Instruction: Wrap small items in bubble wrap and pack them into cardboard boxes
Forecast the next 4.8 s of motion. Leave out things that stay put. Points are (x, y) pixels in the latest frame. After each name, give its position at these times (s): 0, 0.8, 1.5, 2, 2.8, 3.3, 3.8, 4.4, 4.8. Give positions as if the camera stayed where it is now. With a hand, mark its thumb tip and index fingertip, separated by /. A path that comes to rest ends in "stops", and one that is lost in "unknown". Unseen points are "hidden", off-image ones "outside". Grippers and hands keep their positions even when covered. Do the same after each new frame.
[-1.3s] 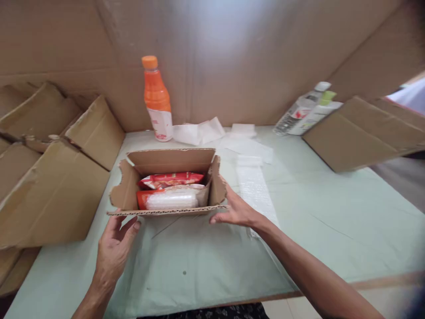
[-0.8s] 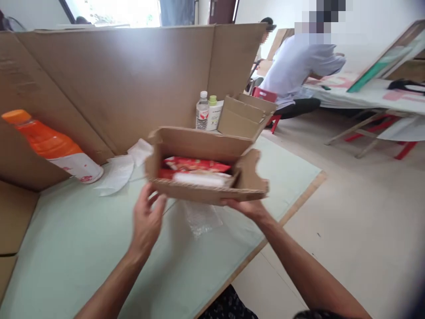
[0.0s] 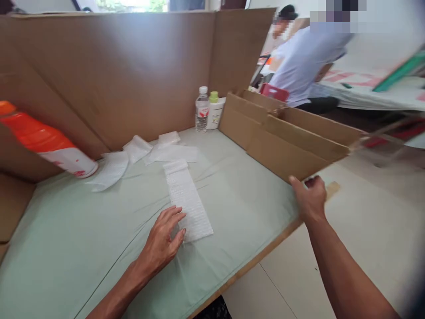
cardboard box with red snack packets: (299, 149) (269, 156) (239, 163) stops
cardboard box with purple tissue packs: (13, 206) outside (67, 276) (28, 293) (57, 249) (87, 251) (70, 238) (66, 197) (59, 173)
long bubble wrap strip: (187, 202) (123, 186) (116, 188) (134, 188) (176, 177) stops
wide bubble wrap sheet: (110, 170) (110, 170) (110, 170) (110, 170) (110, 170) (110, 171) (202, 200) (213, 190) (213, 190)
left hand: (179, 228)/(186, 215) outside outside outside (53, 292)/(40, 293) (70, 288)/(63, 291) (66, 280)/(51, 280) (60, 231)/(51, 230) (59, 209)/(42, 203)
right hand: (288, 176)/(301, 171) (129, 197)/(133, 188) (127, 228)/(119, 224) (148, 178)/(136, 176) (137, 217)/(117, 210) (114, 157)/(114, 154) (203, 180)/(211, 171) (119, 198)/(118, 187) (118, 181)/(118, 170)

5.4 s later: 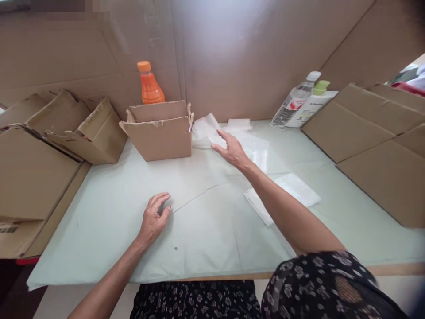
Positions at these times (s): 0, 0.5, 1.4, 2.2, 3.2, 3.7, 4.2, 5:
cardboard box with purple tissue packs: (161, 131) (161, 131) (161, 131) (170, 156) (176, 159) (176, 159) (176, 159) (260, 204)
wide bubble wrap sheet: (286, 195) (253, 201) (200, 214) (200, 214) (168, 133) (175, 148) (172, 147) (253, 207)
left hand: (167, 206)/(171, 197) (166, 207)/(168, 198) (152, 178)/(150, 167) (153, 185)/(146, 172) (129, 148)/(102, 118) (152, 152)/(150, 145) (139, 135)/(136, 129) (204, 230)/(204, 230)
right hand: (216, 148)/(215, 137) (226, 209)/(222, 200) (219, 183)/(215, 173) (203, 185)/(203, 168) (213, 134)/(217, 123) (201, 149)/(207, 143) (214, 119)/(206, 125) (288, 236)/(287, 229)

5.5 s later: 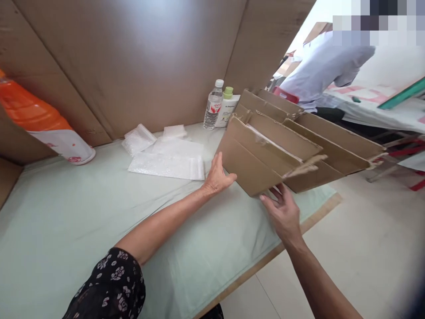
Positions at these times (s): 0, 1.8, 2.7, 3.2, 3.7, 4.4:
cardboard box with purple tissue packs: (266, 155) (225, 130) stops
cardboard box with red snack packets: outside outside (65, 263) (75, 180) (71, 158) (57, 162)
long bubble wrap strip: (167, 166) (167, 166) (167, 166) (167, 166) (133, 165) (148, 215)
left hand: (235, 175)/(222, 151) outside outside (36, 224)/(18, 214) (43, 199)/(20, 191) (41, 203)/(18, 195)
right hand: (261, 194)/(272, 179) (197, 164)/(202, 154) (154, 260)/(142, 232) (108, 197)/(105, 179) (136, 182)/(134, 173) (105, 189)/(105, 175)

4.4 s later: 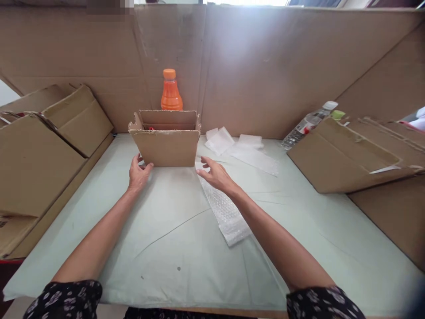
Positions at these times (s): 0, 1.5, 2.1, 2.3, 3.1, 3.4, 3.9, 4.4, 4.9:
long bubble wrap strip: (224, 207) (221, 228) (223, 221) (223, 216) (212, 219) (213, 217) (212, 223) (214, 225) (214, 234)
left hand: (152, 164)/(141, 154) (199, 274)/(215, 236) (208, 239)/(211, 211) (206, 232)/(209, 207) (199, 246)/(205, 233) (203, 250)/(209, 232) (205, 248)/(210, 228) (200, 235)/(191, 209) (201, 224)/(199, 195)
right hand: (198, 171)/(198, 160) (227, 267)/(225, 261) (232, 235)/(229, 224) (224, 253)/(222, 235) (227, 249)/(221, 235) (222, 253)/(214, 245) (225, 251)/(216, 241) (222, 241)/(216, 229) (221, 242)/(215, 235)

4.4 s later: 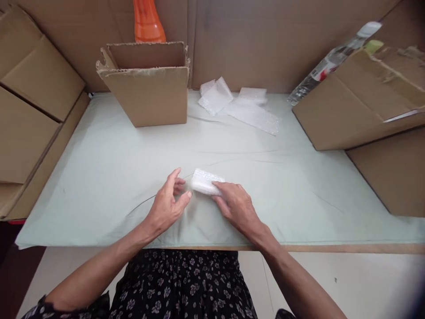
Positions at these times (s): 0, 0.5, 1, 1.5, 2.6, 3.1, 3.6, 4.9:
cardboard box with red snack packets: (150, 86) (150, 86) (156, 85) (170, 156) (208, 134) (242, 160) hidden hidden
long bubble wrap strip: (207, 183) (206, 190) (238, 158) hidden hidden (244, 170) hidden hidden
long bubble wrap strip: (254, 117) (254, 117) (254, 117) (254, 117) (254, 117) (254, 117) (254, 117) (221, 100)
left hand: (192, 191)/(183, 169) (191, 180)/(189, 152) (141, 92)/(150, 94) (123, 182)/(139, 182) (169, 163)/(166, 143) (209, 174)/(202, 158) (233, 195)/(239, 185) (182, 172)/(190, 169)
right hand: (214, 196)/(208, 186) (212, 196)/(206, 191) (240, 169)/(241, 164) unknown

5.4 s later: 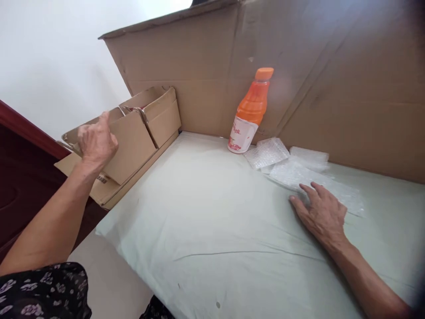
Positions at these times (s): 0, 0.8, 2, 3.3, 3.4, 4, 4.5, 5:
cardboard box with white carton: (118, 146) (224, 223) (225, 154) (237, 156) stops
long bubble wrap strip: (312, 182) (320, 188) (320, 188) (254, 260) (254, 260) (264, 237) (264, 233) (261, 247)
small folded bubble wrap piece: (269, 153) (269, 153) (290, 158) (348, 222) stops
left hand: (117, 131)/(107, 112) (171, 235)/(158, 198) (210, 175)/(202, 161) (240, 305)/(230, 252) (236, 318)/(232, 270) (239, 298)/(261, 285) (241, 273)/(249, 277) (248, 278)/(254, 270)
right hand: (292, 194)/(296, 186) (307, 298)/(297, 268) (300, 145)/(292, 145) (339, 278)/(335, 257) outside/(315, 290) (290, 295)/(306, 266) (275, 301)/(256, 281) outside/(263, 303)

